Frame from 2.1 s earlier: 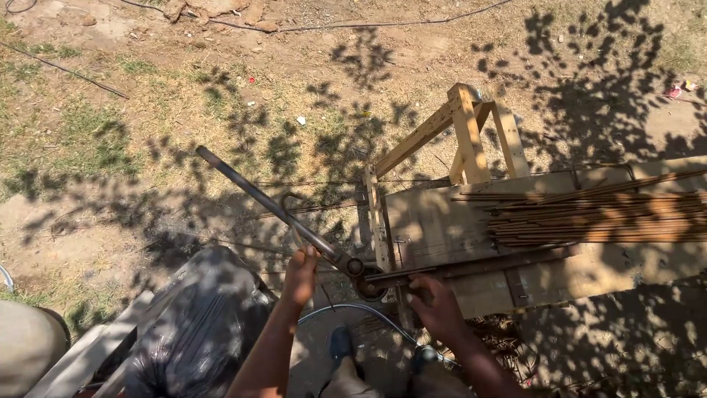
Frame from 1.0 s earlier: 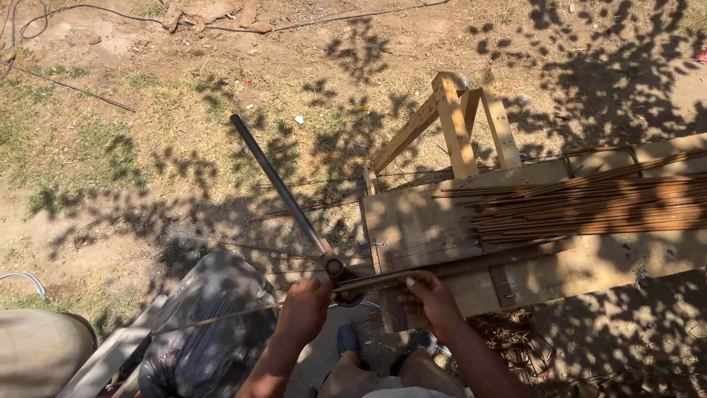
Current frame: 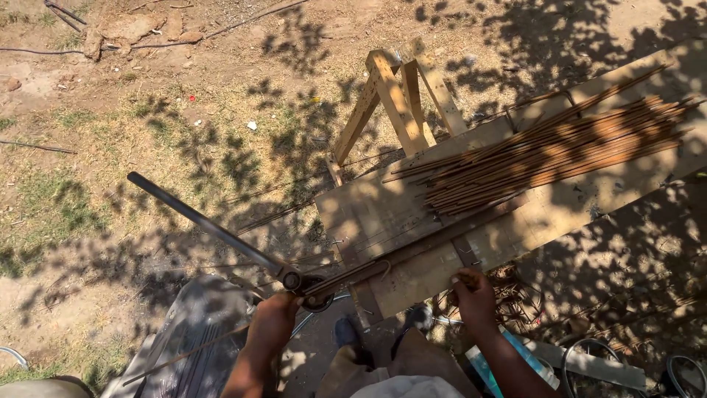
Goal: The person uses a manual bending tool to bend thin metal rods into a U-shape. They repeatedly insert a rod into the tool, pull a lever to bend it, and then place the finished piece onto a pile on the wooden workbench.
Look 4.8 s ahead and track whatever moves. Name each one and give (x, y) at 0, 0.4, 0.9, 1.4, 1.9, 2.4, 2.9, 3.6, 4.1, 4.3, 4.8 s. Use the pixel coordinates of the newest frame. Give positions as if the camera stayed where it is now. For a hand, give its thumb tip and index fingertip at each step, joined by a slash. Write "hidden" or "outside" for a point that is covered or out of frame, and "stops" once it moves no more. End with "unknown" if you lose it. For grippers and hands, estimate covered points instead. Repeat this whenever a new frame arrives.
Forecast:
steel bender lever handle: (210, 227) (210, 227) (210, 227) (210, 227) (210, 227) (153, 227) (167, 329) outside outside outside outside
thin rusty metal rod: (265, 320) (268, 315) (268, 314) (265, 313) (260, 315) (289, 304) (289, 324) (318, 312) stops
left hand: (300, 301)/(298, 304) (302, 299)/(297, 307) (305, 297)/(301, 303) (303, 296)/(296, 312) (292, 299)/(298, 305) (209, 223)/(201, 219) (98, 333)/(100, 346) outside outside (355, 353)/(294, 334) outside
right hand: (454, 279)/(457, 272) (454, 305)/(454, 297) (435, 265)/(434, 258) (403, 263)/(388, 245) (385, 261)/(387, 252) (379, 257)/(381, 248) (383, 262)/(383, 240) (379, 254)/(381, 231) (379, 256)/(380, 236) stops

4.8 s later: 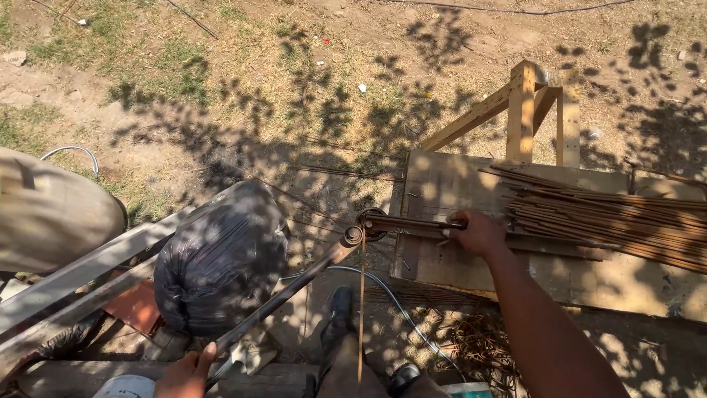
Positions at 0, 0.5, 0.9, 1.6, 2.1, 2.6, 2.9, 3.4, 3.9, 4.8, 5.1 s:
steel bender lever handle: (266, 308) (271, 315) (263, 308) (278, 146) (276, 152) (275, 157) (275, 157) (279, 153) (277, 154) (273, 157) (271, 171)
thin rusty metal rod: (363, 245) (365, 247) (364, 247) (372, 228) (367, 220) (361, 226) (360, 227) (360, 227) (361, 227) (362, 230) (364, 236)
left hand: (217, 355)/(211, 366) (231, 352)/(220, 377) (356, 311)/(342, 257) (308, 204)/(333, 175) (314, 208)/(331, 193) (322, 220)/(335, 187) (320, 219)/(335, 189) (325, 217)/(337, 188) (320, 218)/(336, 185) (317, 190)/(311, 169) (245, 128)/(222, 131)
right hand: (443, 231)/(453, 220) (442, 230)/(452, 219) (451, 240)/(466, 227) (372, 278)/(360, 283) (398, 270)/(375, 284) (394, 277)/(378, 278) (398, 280)/(377, 287) (396, 276)/(374, 288) (399, 274)/(377, 291) (399, 274)/(375, 289) (400, 281)/(374, 291)

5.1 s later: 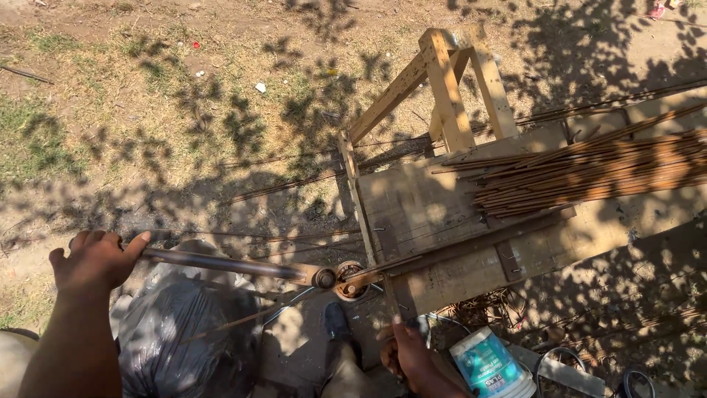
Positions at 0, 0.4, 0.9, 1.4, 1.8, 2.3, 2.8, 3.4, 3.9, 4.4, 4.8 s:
steel bender lever handle: (204, 261) (197, 305) (270, 396) outside outside outside (227, 397) (203, 265) (208, 256) (212, 251) (214, 250)
thin rusty metal rod: (342, 284) (341, 280) (346, 296) (348, 295) (352, 293) (348, 287) (345, 295) (352, 300) (386, 284) (399, 278) (401, 277)
left hand: (147, 233)/(117, 244) (123, 300)/(111, 331) outside outside (384, 396)/(350, 370) (390, 391)/(366, 366) outside/(306, 374) (261, 313)/(272, 309) (326, 293)/(304, 304) (325, 290)/(306, 300) (325, 290)/(311, 290)
right hand: (399, 317)/(377, 339) (395, 307)/(378, 336) (395, 319)/(376, 339) (396, 315)/(379, 336) (402, 319)/(385, 345) (399, 322)/(381, 341) (374, 320)/(375, 324) (370, 287)/(365, 298) (429, 266)/(432, 285) (439, 263)/(434, 279) (441, 263)/(440, 284)

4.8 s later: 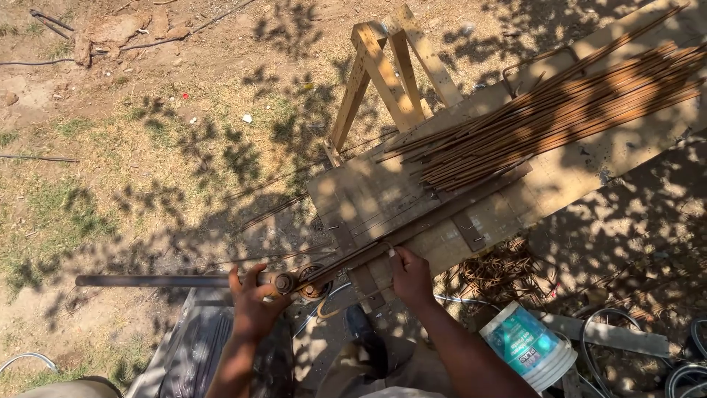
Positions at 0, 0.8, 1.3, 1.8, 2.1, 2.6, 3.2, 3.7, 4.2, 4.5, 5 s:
steel bender lever handle: (179, 281) (172, 288) (192, 326) outside outside outside outside (144, 342) (144, 342) (182, 281) (161, 288)
thin rusty metal rod: (353, 272) (345, 270) (361, 274) (354, 279) (356, 275) (355, 272) (354, 277) (353, 327) (379, 292) (385, 279) (340, 301)
left hand: (292, 298)/(280, 300) (153, 264)/(138, 288) (116, 332)/(119, 349) outside outside outside outside (286, 334)/(328, 329) (349, 288)/(335, 277) (321, 272)/(307, 248) (289, 295)/(280, 276)
right hand: (392, 251)/(394, 272) (387, 250)/(391, 270) (399, 249)/(398, 260) (387, 255)/(391, 257) (388, 249)/(390, 253) (388, 251)/(391, 248) (393, 255)/(387, 259) (411, 327)/(409, 319) (390, 342)/(415, 289) (378, 316)/(413, 271) (321, 334)/(363, 296)

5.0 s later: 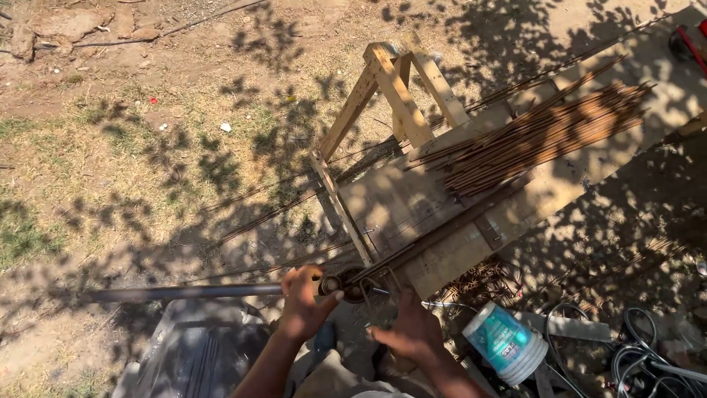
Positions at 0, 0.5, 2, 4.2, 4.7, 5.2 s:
steel bender lever handle: (210, 292) (224, 249) (236, 253) (219, 338) (245, 242) (245, 242)
thin rusty metal rod: (383, 298) (384, 312) (387, 322) (371, 320) (412, 297) (460, 281)
left hand: (341, 294)/(322, 277) (345, 295)/(334, 269) (351, 291)/(335, 270) (212, 334)/(184, 331) (405, 288)/(397, 295) (405, 297)/(408, 294)
right hand: (370, 331)/(403, 293) (369, 322)/(397, 297) (370, 320)/(396, 299) (357, 335)/(389, 290) (443, 287)/(431, 312) (521, 260)/(516, 289)

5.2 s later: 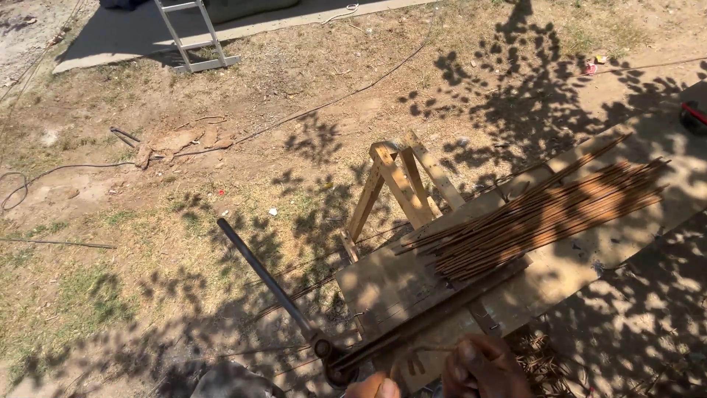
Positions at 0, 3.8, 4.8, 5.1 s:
thin rusty metal rod: hidden (630, 332) (456, 304) (452, 303)
left hand: (376, 377)/(385, 375) (466, 396)/(458, 379) (366, 374)/(353, 362) (357, 370)/(350, 361)
right hand: (463, 342)/(463, 373) (583, 393)/(577, 384) (525, 266)/(525, 262) (490, 285)/(489, 267)

